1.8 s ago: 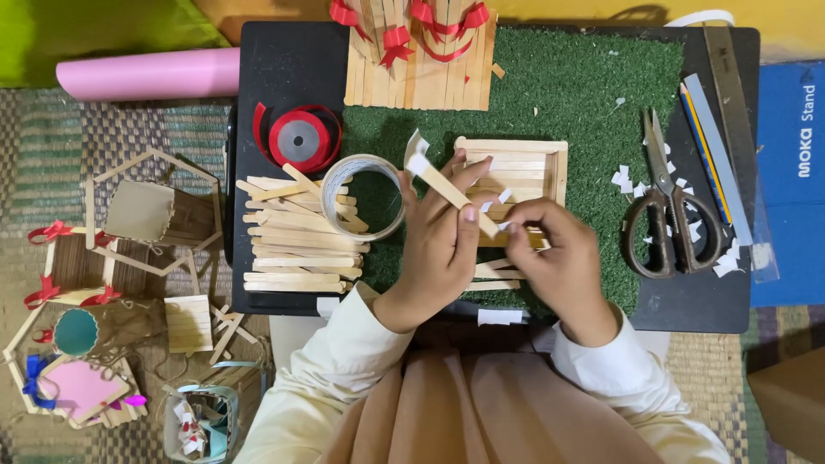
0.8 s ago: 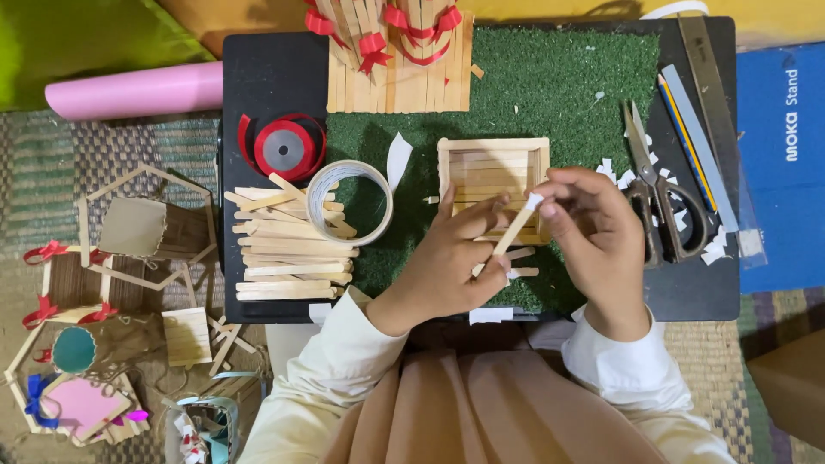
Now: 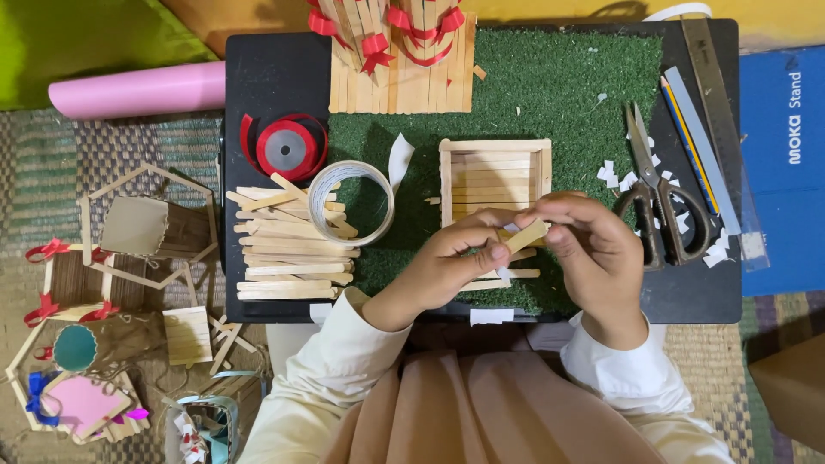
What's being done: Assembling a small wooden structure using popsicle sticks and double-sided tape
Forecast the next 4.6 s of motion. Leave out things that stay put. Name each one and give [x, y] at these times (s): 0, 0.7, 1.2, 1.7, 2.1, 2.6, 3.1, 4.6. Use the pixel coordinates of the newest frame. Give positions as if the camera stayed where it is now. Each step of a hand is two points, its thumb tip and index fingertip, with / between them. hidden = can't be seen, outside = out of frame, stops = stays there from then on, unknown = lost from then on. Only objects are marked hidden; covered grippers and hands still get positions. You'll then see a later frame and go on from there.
wooden popsicle stick: [521, 240] [499, 236] [502, 238] [511, 245] [517, 238] [508, 225] [500, 232] [520, 195]
left hand: [503, 250]/[496, 272] [498, 234]/[484, 255] [503, 239]/[486, 260] [507, 248]/[496, 263] [504, 234]/[509, 222] [487, 224]/[500, 215] [505, 237]/[517, 243] [429, 210]/[410, 176]
right hand: [545, 229]/[537, 210] [559, 206]/[548, 197] [541, 226]/[535, 223] [546, 231]/[539, 235] [547, 224]/[537, 225] [534, 221]/[531, 217] [562, 212]/[560, 214] [545, 219]/[547, 204]

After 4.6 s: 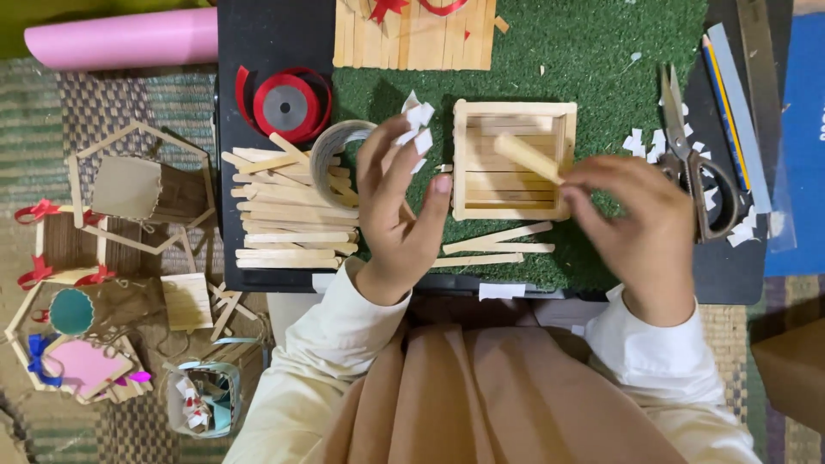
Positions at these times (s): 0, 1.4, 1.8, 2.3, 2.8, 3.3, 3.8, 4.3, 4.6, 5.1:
wooden popsicle stick: [541, 165] [518, 207] [517, 208] [512, 208] [518, 204] stops
wooden popsicle stick: [498, 237] [498, 237] [498, 237] [498, 237] [496, 234] [617, 107] [453, 197] [487, 210] [491, 211] [466, 189]
small white square of double-sided tape: hidden hidden hidden hidden hidden [496, 70] [516, 83] [566, 139] [567, 154] [570, 128]
left hand: [444, 177]/[427, 137] [464, 204]/[533, 186] [478, 212]/[531, 182] [462, 196]/[524, 174] [475, 189]/[491, 144] [474, 155]/[432, 56] [439, 156]/[467, 76] [484, 198]/[530, 119] [508, 203]/[530, 109] [422, 187]/[399, 90]
right hand: [566, 192]/[571, 176] [543, 214]/[540, 210] [571, 222]/[570, 197] [561, 215]/[558, 208] [528, 225]/[525, 227] [635, 146]/[636, 114] [548, 171]/[530, 158] [580, 152]/[563, 161] [574, 156]/[572, 168] [543, 182]/[576, 126]

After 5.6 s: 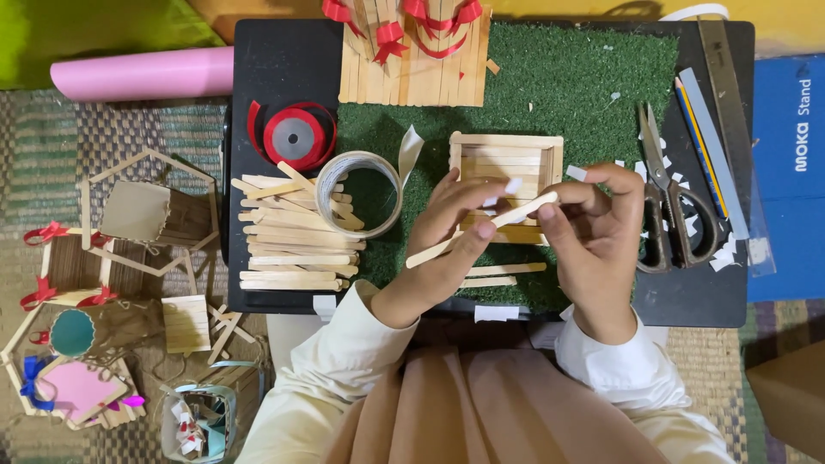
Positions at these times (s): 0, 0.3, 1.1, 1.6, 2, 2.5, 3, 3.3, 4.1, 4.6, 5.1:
wooden popsicle stick: [481, 229] [479, 226] [502, 247] [511, 249] [512, 251] [509, 249] [486, 240] [473, 218] [458, 220] [468, 237] [521, 209]
small white square of double-sided tape: [576, 173] [556, 195] [553, 192] [554, 191] [557, 195] [561, 199] [537, 202] [524, 171] hidden hidden hidden
left hand: [488, 225]/[510, 182] [478, 222]/[502, 176] [510, 236]/[520, 201] [522, 243]/[548, 239] [527, 248]/[555, 257] [516, 248]/[533, 235] [496, 227]/[489, 177] [470, 211]/[456, 153] [448, 206]/[427, 149] [486, 210]/[471, 151] [477, 208]/[435, 142]
right hand: [543, 208]/[585, 178] [567, 201]/[560, 203] [554, 197]/[557, 204] [550, 198]/[556, 205] [544, 200]/[556, 203] [576, 186]/[580, 159] [547, 196]/[542, 192] [523, 197]/[522, 184] [527, 219]/[526, 223] [498, 220]/[522, 184] [543, 207]/[601, 137]

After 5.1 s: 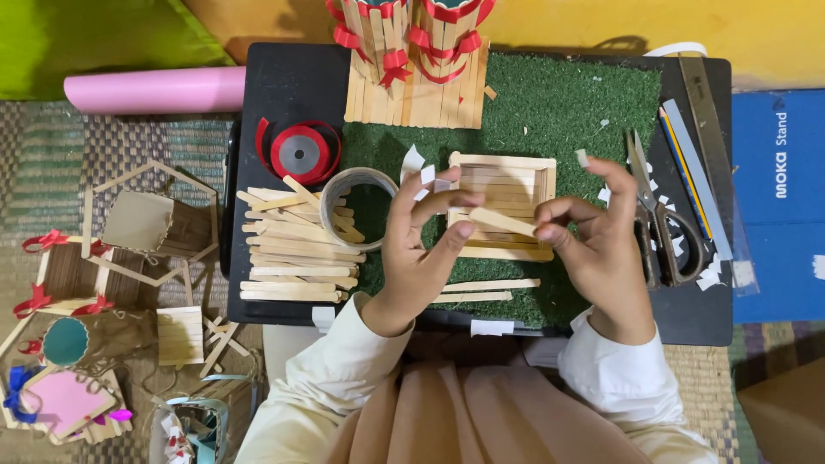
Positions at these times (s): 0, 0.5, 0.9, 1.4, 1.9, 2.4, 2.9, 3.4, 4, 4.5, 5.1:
wooden popsicle stick: [516, 226] [511, 236] [503, 233] [508, 234] [512, 230] [510, 241] [506, 245] [506, 239] [507, 228] [497, 228] [502, 235]
left hand: [474, 224]/[435, 163] [482, 236]/[448, 180] [492, 236]/[461, 183] [491, 238]/[464, 199] [504, 239]/[498, 230] [506, 239]/[496, 230] [507, 241]/[504, 237] [494, 244]/[477, 224] [479, 222]/[443, 177] [481, 225]/[451, 189] [493, 233]/[466, 202]
right hand: [537, 225]/[589, 160] [530, 234]/[562, 162] [517, 231]/[548, 170] [529, 225]/[558, 170] [517, 244]/[511, 249] [513, 245]/[503, 244] [501, 245]/[504, 251] [498, 235]/[504, 249] [500, 226]/[501, 217] [506, 225]/[489, 216] [516, 223]/[488, 226]

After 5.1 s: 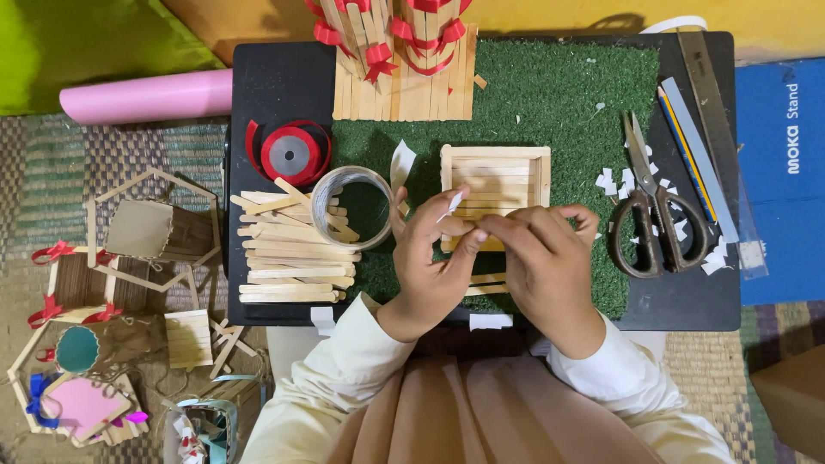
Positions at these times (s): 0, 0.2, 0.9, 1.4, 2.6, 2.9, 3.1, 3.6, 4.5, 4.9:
wooden popsicle stick: [493, 228] [494, 231] [504, 244] [497, 228] [506, 243] [504, 242] [504, 240] [511, 249] [505, 233] [504, 233]
left hand: [485, 227]/[454, 196] [487, 228]/[451, 197] [484, 244]/[431, 175] [495, 237]/[454, 167] [503, 236]/[500, 198] [503, 240]/[503, 198] [500, 238]/[508, 210] stops
right hand: [507, 216]/[478, 220] [507, 219]/[492, 226] [506, 242]/[499, 245] [500, 236]/[505, 225] [515, 223]/[511, 219] [510, 228]/[507, 220] [509, 229]/[510, 220] [510, 223]/[510, 223] [517, 220]/[511, 218] [517, 220]/[510, 218]

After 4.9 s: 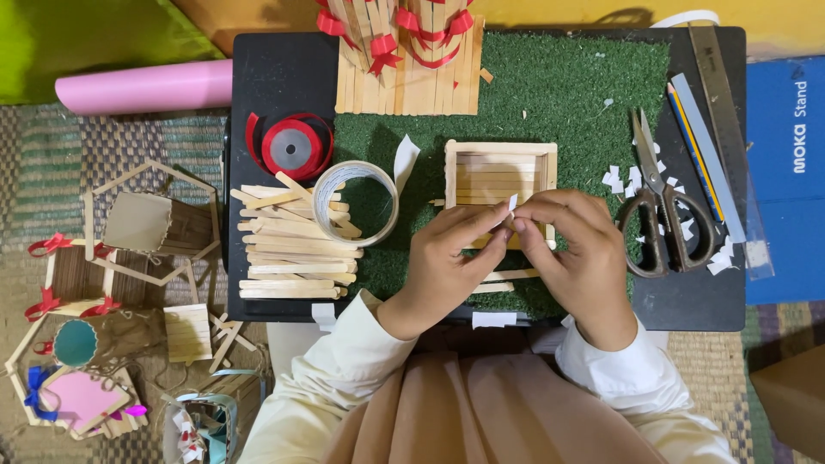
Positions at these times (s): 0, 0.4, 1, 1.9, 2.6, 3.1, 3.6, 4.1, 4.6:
wooden popsicle stick: [511, 229] [511, 230] [510, 268] [526, 259] [499, 221] [501, 235] [562, 175] [551, 181] [547, 184]
left hand: [503, 230]/[511, 203] [505, 231]/[514, 204] [506, 248]/[500, 185] [513, 251]/[498, 183] [476, 214]/[455, 151] [478, 217]/[445, 143] [517, 232]/[524, 174] [505, 235]/[532, 177] [505, 233]/[534, 176]
right hand: [523, 216]/[516, 214] [525, 213]/[518, 213] [539, 219]/[533, 223] [535, 224]/[531, 232] [685, 165]/[702, 146] [507, 231]/[502, 221] [569, 175]/[574, 160] [556, 174]/[561, 163] [554, 178]/[557, 167]

